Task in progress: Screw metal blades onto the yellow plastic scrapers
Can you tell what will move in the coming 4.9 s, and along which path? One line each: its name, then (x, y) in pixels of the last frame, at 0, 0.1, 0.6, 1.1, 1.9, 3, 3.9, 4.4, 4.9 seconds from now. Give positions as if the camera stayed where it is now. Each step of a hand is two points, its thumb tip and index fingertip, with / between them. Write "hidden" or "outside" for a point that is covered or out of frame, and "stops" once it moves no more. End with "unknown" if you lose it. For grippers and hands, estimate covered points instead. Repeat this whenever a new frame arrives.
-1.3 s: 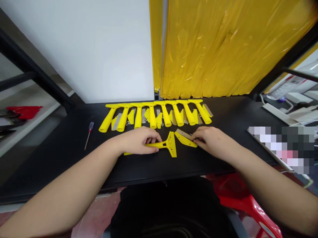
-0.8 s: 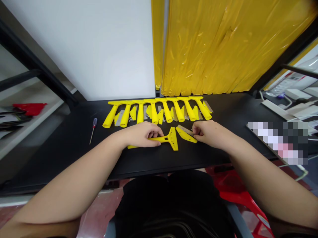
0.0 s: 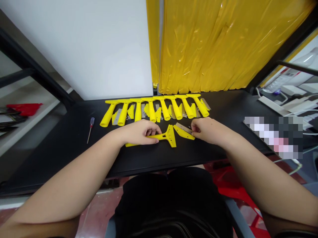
yellow plastic scraper handle: (157, 137) (157, 137) (157, 137) (157, 137) (157, 137) (157, 126) stops
metal scraper blade: (184, 128) (184, 127) (184, 128) (188, 127) (183, 114) (174, 119) (175, 120) (182, 102) (176, 122)
left hand: (158, 142)/(160, 137) (158, 142)/(160, 137) (158, 142)/(160, 137) (158, 142)/(160, 137) (158, 142)/(160, 137) (160, 129)/(161, 124) (159, 129)/(168, 120) stops
right hand: (195, 133)/(194, 133) (195, 133)/(195, 133) (196, 134)/(197, 132) (193, 135)/(191, 126) (183, 118)/(186, 117) (173, 124)/(176, 117) (172, 128)/(174, 122) (178, 108)/(180, 107) (174, 118)/(173, 116)

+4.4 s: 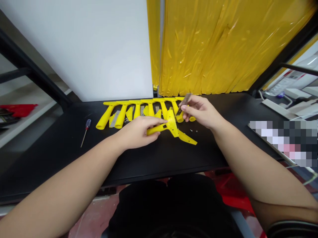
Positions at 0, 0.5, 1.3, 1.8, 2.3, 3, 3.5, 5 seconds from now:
metal scraper blade: (184, 104) (177, 125) (176, 123) (175, 122) (176, 124) (174, 124) (169, 123) (173, 126)
yellow plastic clamp plate: (186, 138) (186, 138) (186, 138) (186, 138) (186, 138) (186, 138) (184, 138) (175, 123)
left hand: (158, 133)/(168, 124) (158, 131)/(167, 122) (159, 132)/(169, 124) (158, 132)/(169, 124) (158, 132)/(169, 124) (157, 132)/(167, 125) (152, 130)/(161, 123) (155, 134)/(165, 127)
right hand: (179, 109)/(181, 109) (175, 121)/(174, 118) (171, 123)/(177, 117) (171, 122)/(176, 115) (171, 124)/(177, 119) (170, 120)/(176, 117) (184, 144)/(188, 137) (175, 122)/(177, 112)

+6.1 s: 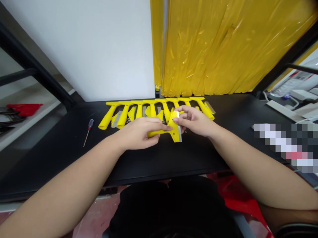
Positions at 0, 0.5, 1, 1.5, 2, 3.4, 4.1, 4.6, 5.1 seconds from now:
yellow plastic scraper handle: (156, 133) (156, 133) (155, 134) (155, 135) (155, 135) (156, 136) (156, 133) (156, 130) (156, 127)
metal scraper blade: (179, 128) (179, 128) (178, 129) (177, 131) (177, 131) (177, 132) (177, 129) (176, 122) (177, 119)
yellow plastic clamp plate: (174, 127) (174, 128) (173, 129) (172, 131) (172, 131) (172, 132) (172, 128) (171, 122) (172, 119)
left hand: (158, 135)/(172, 132) (157, 136)/(170, 132) (157, 136)/(170, 133) (159, 137)/(169, 134) (159, 137)/(169, 134) (160, 138)/(171, 134) (160, 136)/(169, 132) (161, 131)/(169, 126) (160, 129)/(170, 123)
right hand: (172, 124)/(175, 115) (171, 132)/(170, 127) (172, 131)/(174, 128) (187, 134)/(185, 134) (187, 132)/(187, 133) (194, 130)/(196, 128) (178, 133)/(177, 133) (171, 132)/(178, 122) (180, 110)/(188, 109)

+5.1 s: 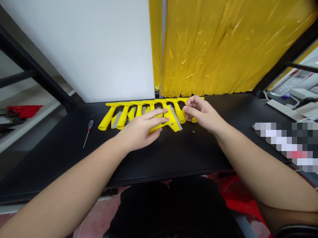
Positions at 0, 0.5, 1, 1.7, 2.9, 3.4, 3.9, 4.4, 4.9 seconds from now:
yellow plastic scraper handle: (156, 127) (155, 127) (144, 132) (146, 135) (135, 121) (77, 93) (90, 100) (130, 119) (134, 123)
metal scraper blade: (176, 119) (175, 119) (167, 101) (169, 104) (154, 91) (78, 52) (96, 64) (145, 92) (152, 97)
yellow plastic clamp plate: (171, 120) (170, 120) (164, 107) (166, 111) (152, 97) (79, 60) (96, 70) (144, 96) (150, 101)
small screwdriver with red and blue handle: (89, 132) (89, 132) (89, 132) (89, 132) (89, 132) (91, 136) (93, 141) (162, 137) (168, 133)
small silver screw: hidden hidden (179, 114) (174, 120) (159, 101) (93, 60) (108, 70) (151, 100) (156, 106)
left hand: (160, 129)/(169, 123) (158, 129)/(170, 124) (158, 117)/(155, 109) (161, 122)/(159, 113) (147, 110)/(143, 99) (77, 72)/(77, 54) (95, 80)/(96, 65) (142, 107)/(137, 99) (148, 112)/(143, 102)
right hand: (180, 111)/(187, 109) (183, 133)/(181, 133) (178, 117)/(180, 116) (173, 122)/(177, 119) (175, 123)/(178, 122) (96, 162)/(89, 156) (97, 165)/(94, 164) (179, 153)/(173, 159) (174, 134)/(165, 133)

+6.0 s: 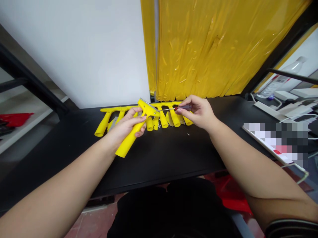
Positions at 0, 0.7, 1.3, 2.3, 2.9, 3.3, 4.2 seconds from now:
small screwdriver with red and blue handle: (175, 108) (171, 113) (171, 112) (171, 112) (171, 113) (171, 111) (178, 113)
right hand: (177, 112)/(180, 109) (174, 109)/(177, 115) (171, 116)/(173, 113) (171, 113)/(174, 116) (171, 111)/(177, 120) (171, 111)/(176, 118) (179, 118)/(183, 122)

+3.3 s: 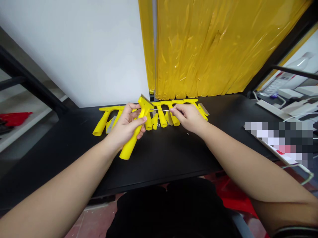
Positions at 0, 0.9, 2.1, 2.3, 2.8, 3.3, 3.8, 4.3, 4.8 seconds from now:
yellow plastic scraper handle: (135, 134) (136, 134) (140, 145) (140, 147) stops
metal scraper blade: (148, 101) (151, 100) (171, 132) (171, 133) (174, 136) stops
yellow plastic clamp plate: (146, 105) (148, 105) (164, 130) (164, 131) (167, 135) stops
small screwdriver with red and blue handle: (170, 110) (177, 112) (166, 122) (166, 121) (165, 121) (165, 125) (165, 126) (164, 124) (167, 122)
small silver screw: (151, 109) (153, 109) (168, 135) (168, 136) (171, 140) stops
left hand: (149, 119)/(139, 110) (150, 120)/(141, 110) (159, 133)/(158, 127) (161, 136)/(159, 129) (161, 137)/(161, 132) stops
right hand: (170, 110)/(176, 117) (178, 117)/(182, 121) (162, 126)/(163, 127) (161, 126)/(163, 127) (163, 134)/(169, 125) (160, 132)/(165, 128) (165, 128)/(165, 131) (163, 130)/(163, 128) (161, 132)/(166, 127)

